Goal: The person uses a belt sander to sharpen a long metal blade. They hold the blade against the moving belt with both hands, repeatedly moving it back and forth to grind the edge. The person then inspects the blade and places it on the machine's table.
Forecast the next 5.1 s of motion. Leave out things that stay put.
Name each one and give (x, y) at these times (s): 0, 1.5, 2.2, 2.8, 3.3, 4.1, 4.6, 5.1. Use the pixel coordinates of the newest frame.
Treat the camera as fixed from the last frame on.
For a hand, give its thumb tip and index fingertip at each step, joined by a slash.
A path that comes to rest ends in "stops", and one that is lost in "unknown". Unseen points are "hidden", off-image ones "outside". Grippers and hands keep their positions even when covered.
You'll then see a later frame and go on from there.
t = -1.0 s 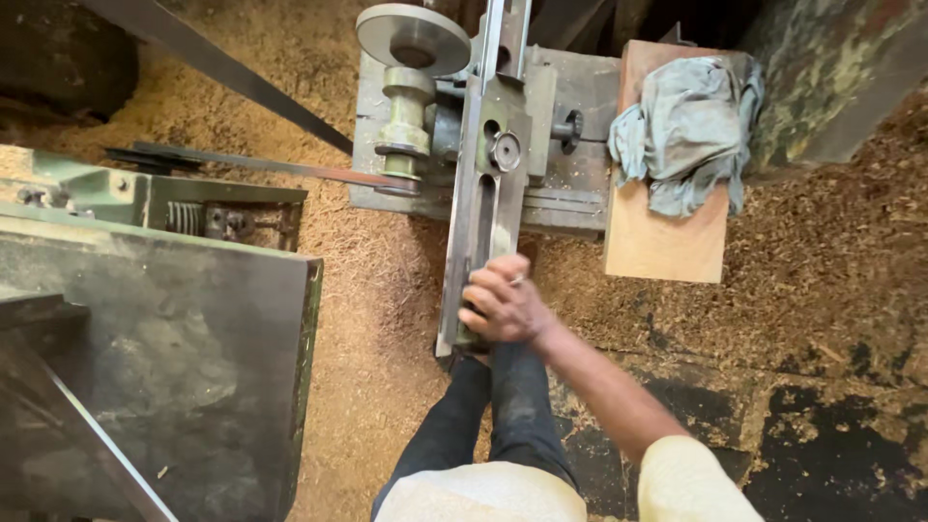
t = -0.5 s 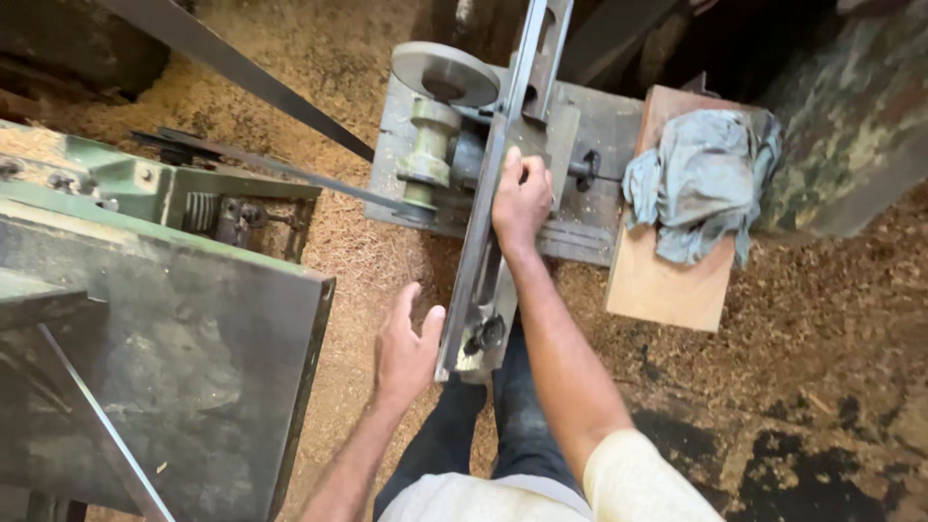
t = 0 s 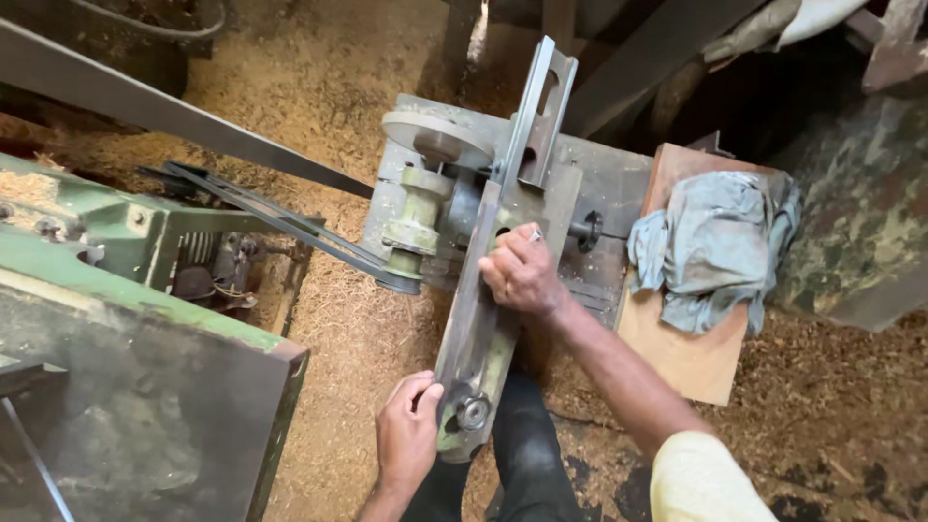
long metal blade: (463, 297) outside outside outside (345, 407) (409, 398) (411, 402) (286, 450)
left hand: (434, 385)/(431, 379) outside outside outside (313, 426)/(346, 452) (374, 411)/(414, 454) (379, 415)/(423, 456) outside
right hand: (485, 258)/(495, 254) outside/(121, 507) outside (364, 385)/(350, 370) (512, 367)/(493, 351) (553, 361)/(530, 349) (552, 354)/(531, 339) (539, 336)/(529, 320)

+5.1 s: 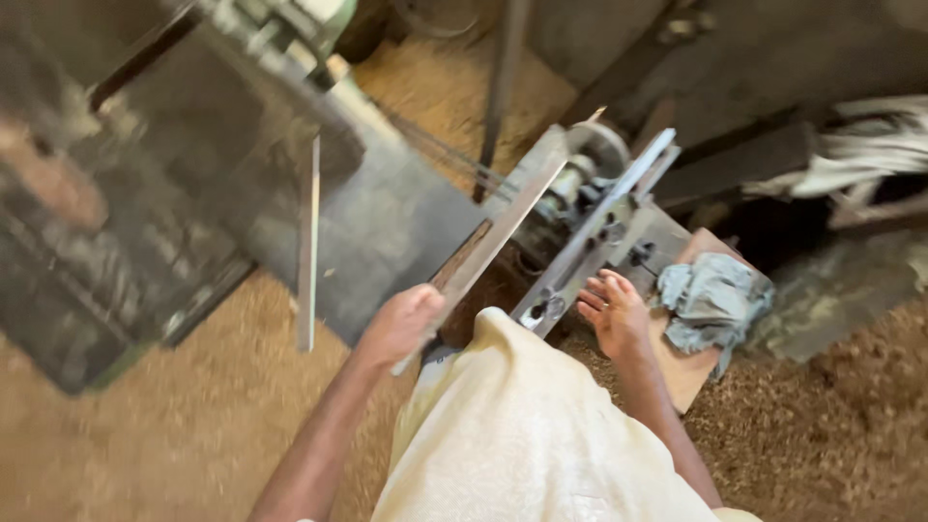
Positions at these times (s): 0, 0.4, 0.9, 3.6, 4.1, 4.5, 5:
long metal blade: (483, 249) (326, 283) (307, 265) (319, 250) stops
sliding metal blade holder with clamp knobs: (602, 235) (602, 235) (602, 235) (621, 211) (619, 213) (623, 204) (617, 195)
left hand: (440, 300)/(436, 314) (318, 338)/(319, 345) (297, 285)/(303, 291) unknown
right hand: (611, 277)/(604, 271) (575, 278)/(580, 270) (547, 283)/(565, 273) (654, 187)/(674, 174) (650, 154)/(668, 164) (583, 257)/(587, 240) (595, 211)/(590, 215)

